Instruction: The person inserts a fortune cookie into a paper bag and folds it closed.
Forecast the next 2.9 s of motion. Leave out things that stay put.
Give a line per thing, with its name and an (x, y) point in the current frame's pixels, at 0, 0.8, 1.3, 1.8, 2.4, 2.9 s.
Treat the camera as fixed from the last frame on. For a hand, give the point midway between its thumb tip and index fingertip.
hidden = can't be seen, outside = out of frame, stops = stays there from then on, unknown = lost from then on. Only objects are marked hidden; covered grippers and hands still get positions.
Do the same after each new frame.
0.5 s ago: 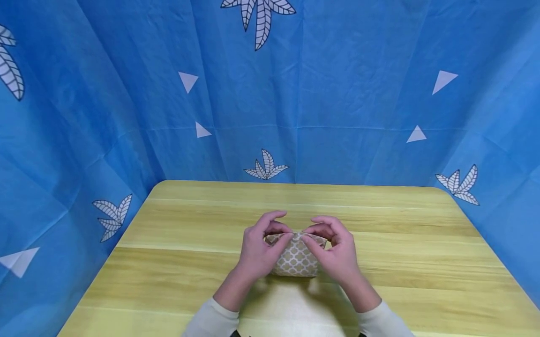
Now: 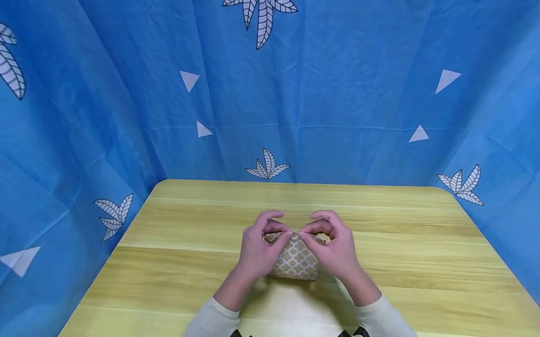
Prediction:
patterned beige paper bag: (295, 257) (291, 251) (293, 255) (293, 255) (292, 253) (294, 247)
left hand: (288, 224) (283, 222) (288, 219) (292, 218) (271, 217) (270, 210)
right hand: (307, 226) (326, 226) (310, 229) (311, 231) (315, 230) (318, 226)

